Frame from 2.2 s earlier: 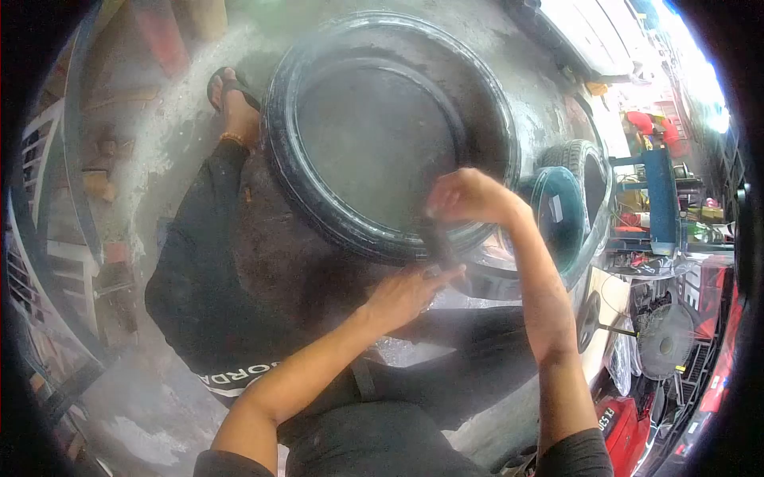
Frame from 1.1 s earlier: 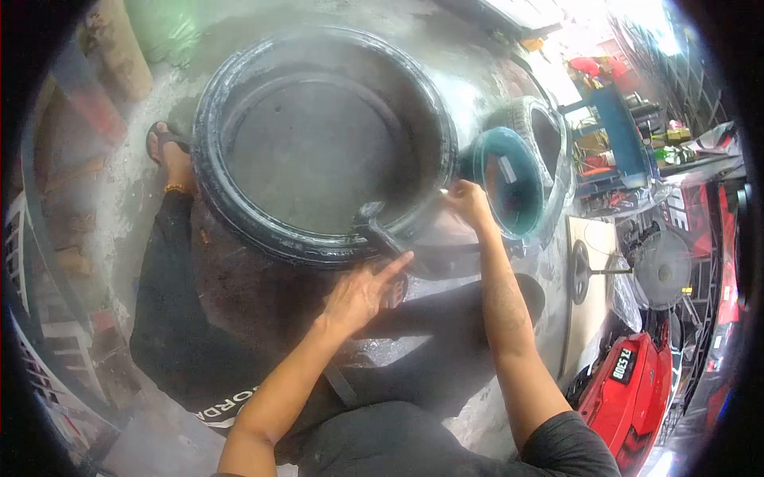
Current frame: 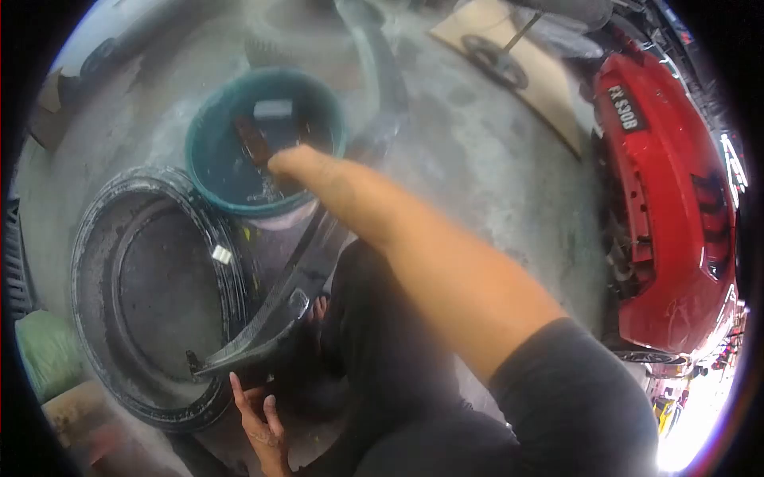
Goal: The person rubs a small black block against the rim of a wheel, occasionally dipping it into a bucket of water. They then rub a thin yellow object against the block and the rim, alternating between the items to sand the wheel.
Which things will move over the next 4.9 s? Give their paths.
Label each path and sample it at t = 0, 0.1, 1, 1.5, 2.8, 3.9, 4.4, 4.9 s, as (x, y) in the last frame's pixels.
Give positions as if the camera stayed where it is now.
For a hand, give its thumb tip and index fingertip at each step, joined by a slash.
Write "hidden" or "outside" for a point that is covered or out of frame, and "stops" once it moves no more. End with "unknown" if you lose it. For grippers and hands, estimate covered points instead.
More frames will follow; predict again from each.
sanding block wrapped in black sandpaper: hidden hidden hidden hidden (167, 389) (200, 399) (198, 373) (198, 399)
long black bumper trim: (316, 244) (316, 244) (316, 244) (316, 244) (316, 244) (323, 259) stops
left hand: (270, 400)/(232, 374) (269, 404)/(231, 380) (251, 415)/(216, 398) (250, 428)/(217, 409) (123, 369)/(129, 354) (204, 403)/(193, 390) (204, 376)/(193, 364) (197, 400)/(189, 390)
right hand: (282, 188)/(279, 181) (272, 189)/(277, 184) (278, 195)/(281, 193) (311, 194)/(315, 193) (117, 385)/(129, 373) (248, 375)/(222, 365) (260, 377)/(230, 360) (251, 377)/(236, 363)

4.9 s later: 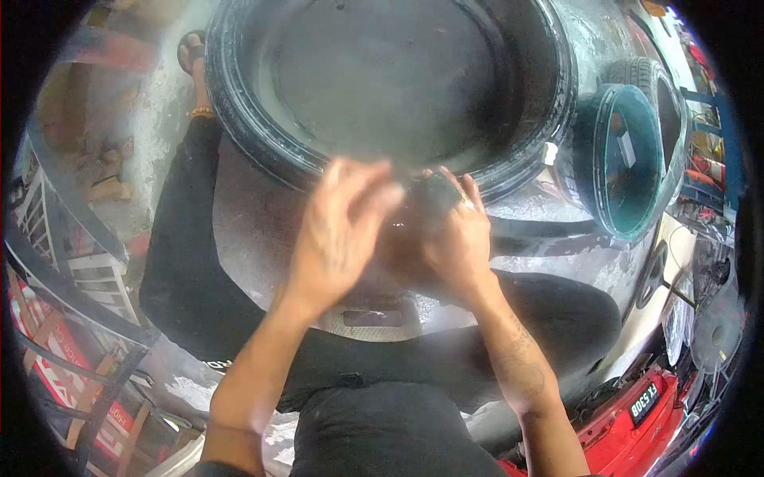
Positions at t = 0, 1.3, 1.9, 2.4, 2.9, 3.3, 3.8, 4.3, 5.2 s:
sanding block wrapped in black sandpaper: (388, 191) (433, 177) (415, 200) (446, 158) (427, 193) (382, 196) (433, 169) (455, 146) hidden
long black bumper trim: (535, 236) (530, 237) (531, 236) (532, 235) (532, 237) (535, 236) (530, 238) (530, 238) (567, 238)
left hand: (393, 195)/(385, 166) (443, 179)/(437, 160) (425, 207)/(418, 181) (448, 167)/(445, 144) (436, 206)/(434, 179) (397, 199)/(390, 175) (444, 172)/(437, 153) (457, 158)/(452, 137) (607, 159)/(601, 152)
right hand: (422, 232)/(430, 205) (423, 239)/(427, 191) (420, 234)/(431, 198) (423, 240)/(431, 200) (421, 236)/(432, 197) (418, 236)/(433, 199) (421, 238)/(431, 203) (423, 239)/(431, 206) (425, 243)/(426, 223)

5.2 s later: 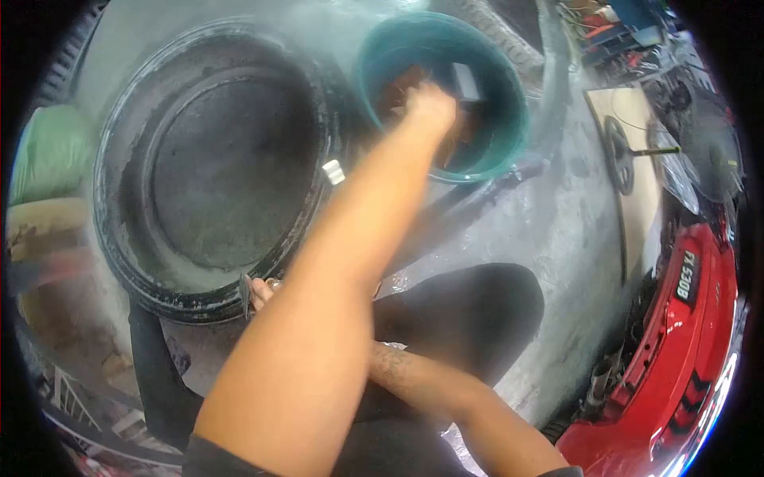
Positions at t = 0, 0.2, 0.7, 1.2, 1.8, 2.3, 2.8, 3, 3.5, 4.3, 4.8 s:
sanding block wrapped in black sandpaper: hidden hidden (225, 241) (232, 271) (211, 303) (225, 291) (223, 304) (228, 290) (231, 265) (231, 293) (229, 264)
long black bumper trim: (460, 209) (439, 225) (362, 266) (344, 272) (343, 272) (347, 266) (345, 271) (350, 269) (346, 273) (348, 267) (340, 271)
left hand: (439, 106)/(434, 102) (448, 119)/(444, 113) (227, 252)/(221, 232) (232, 279)/(229, 264) (210, 310)/(212, 295) (228, 304)/(227, 289) (224, 310)/(222, 298) (228, 300)/(228, 289) (230, 271)/(230, 260) (229, 291)/(229, 278) (230, 273)/(229, 259)
right hand: (273, 322)/(269, 305) (266, 317)/(263, 303) (270, 315)/(268, 299) (274, 314)/(261, 290) (271, 311)/(259, 287) (282, 316)/(266, 290) (272, 313)/(257, 286) (281, 316)/(268, 291) (277, 316)/(262, 288) stops

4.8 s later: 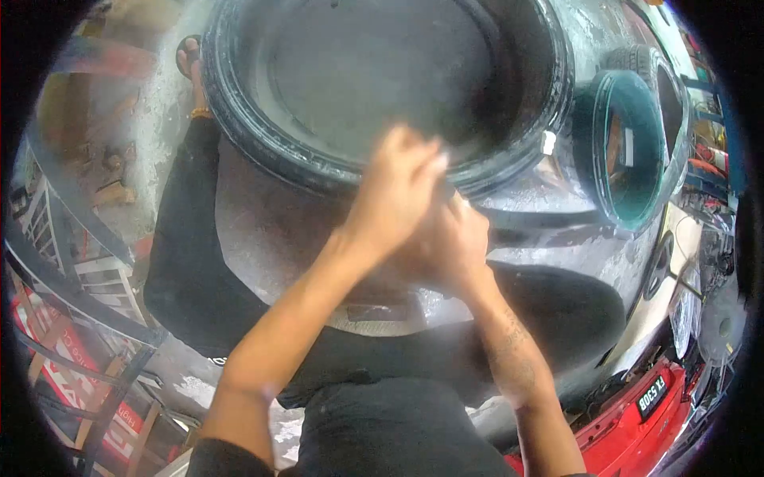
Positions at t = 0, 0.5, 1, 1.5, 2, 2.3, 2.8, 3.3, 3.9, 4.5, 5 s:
sanding block wrapped in black sandpaper: (437, 150) (421, 188) (432, 168) (446, 163) (472, 140) (411, 141) (471, 127) (461, 64) (459, 90) (456, 121) (440, 166)
long black bumper trim: (534, 228) (536, 228) (537, 231) (535, 229) (535, 231) (535, 229) (533, 231) (538, 234) (592, 232) (538, 234) (533, 226)
left hand: (437, 161)/(433, 145) (424, 195)/(423, 180) (432, 176)/(427, 158) (443, 175)/(440, 157) (472, 149)/(467, 135) (417, 152)/(410, 137) (473, 131)/(467, 123) (487, 61)/(479, 59) (589, 161)/(587, 154) (458, 130)/(449, 111) (435, 175)/(436, 159)
right hand: (418, 230)/(424, 192) (417, 228)/(425, 193) (419, 224)/(426, 194) (419, 229)/(426, 194) (420, 228)/(427, 201) (418, 224)/(424, 192) (419, 227)/(427, 200) (418, 225)/(428, 206) (411, 215)/(411, 197) (416, 227)/(427, 201) (417, 234)/(425, 196)

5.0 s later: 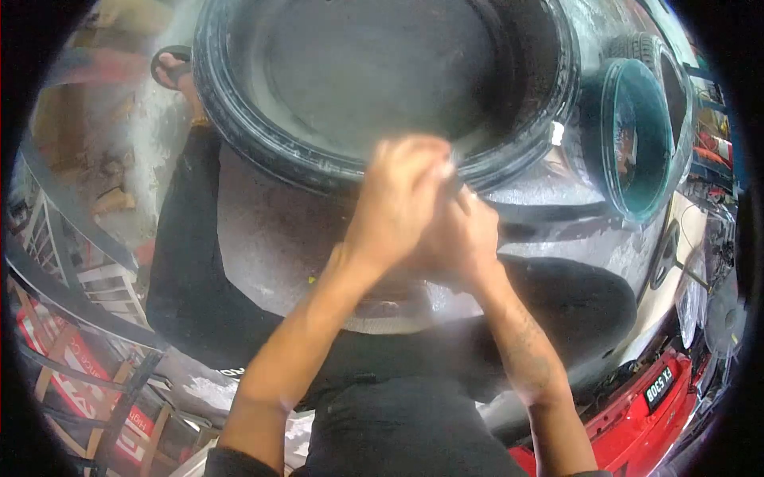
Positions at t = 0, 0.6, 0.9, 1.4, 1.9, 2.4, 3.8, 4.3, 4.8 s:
sanding block wrapped in black sandpaper: (446, 161) (433, 176) (437, 185) (444, 162) (435, 209) (378, 167) (420, 191) (423, 126) (422, 205)
long black bumper trim: (543, 221) (548, 229) (546, 223) (543, 218) (545, 217) (541, 209) (535, 199) (543, 215) (544, 213)
left hand: (442, 170)/(442, 153) (437, 188)/(427, 159) (431, 198)/(442, 171) (444, 187)/(450, 160) (427, 221)/(442, 193) (376, 176)/(376, 149) (416, 208)/(420, 182) (419, 141)/(414, 119) (419, 216)/(423, 189)
right hand: (425, 230)/(432, 191) (426, 222)/(433, 186) (425, 225)/(431, 187) (426, 229)/(434, 196) (425, 230)/(436, 207) (427, 223)/(431, 186) (421, 226)/(430, 181) (426, 226)/(433, 187) (424, 224)/(427, 182)

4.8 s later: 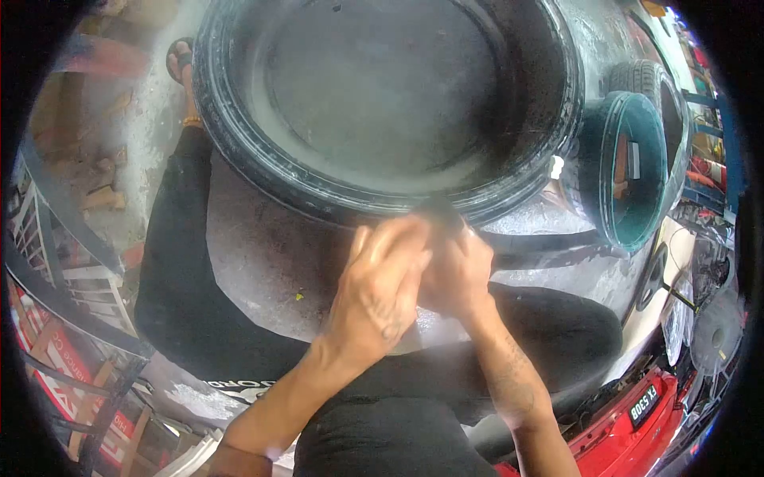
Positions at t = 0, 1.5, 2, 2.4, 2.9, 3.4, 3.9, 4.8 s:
sanding block wrapped in black sandpaper: (423, 241) (380, 198) (417, 232) (419, 243) (416, 243) (422, 194) (288, 197) (407, 182)
left hand: (419, 253)/(424, 225) (378, 202)/(381, 184) (418, 244)/(420, 216) (414, 254)/(414, 233) (419, 255)/(421, 227) (420, 200)/(417, 186) (291, 197)/(298, 181) (418, 133)/(438, 139)
right hand: (420, 255)/(426, 214) (423, 250)/(428, 216) (425, 260)/(429, 218) (421, 253)/(428, 213) (425, 254)/(429, 216) (426, 246)/(434, 218) (534, 239)/(546, 193) (630, 120)/(594, 125)

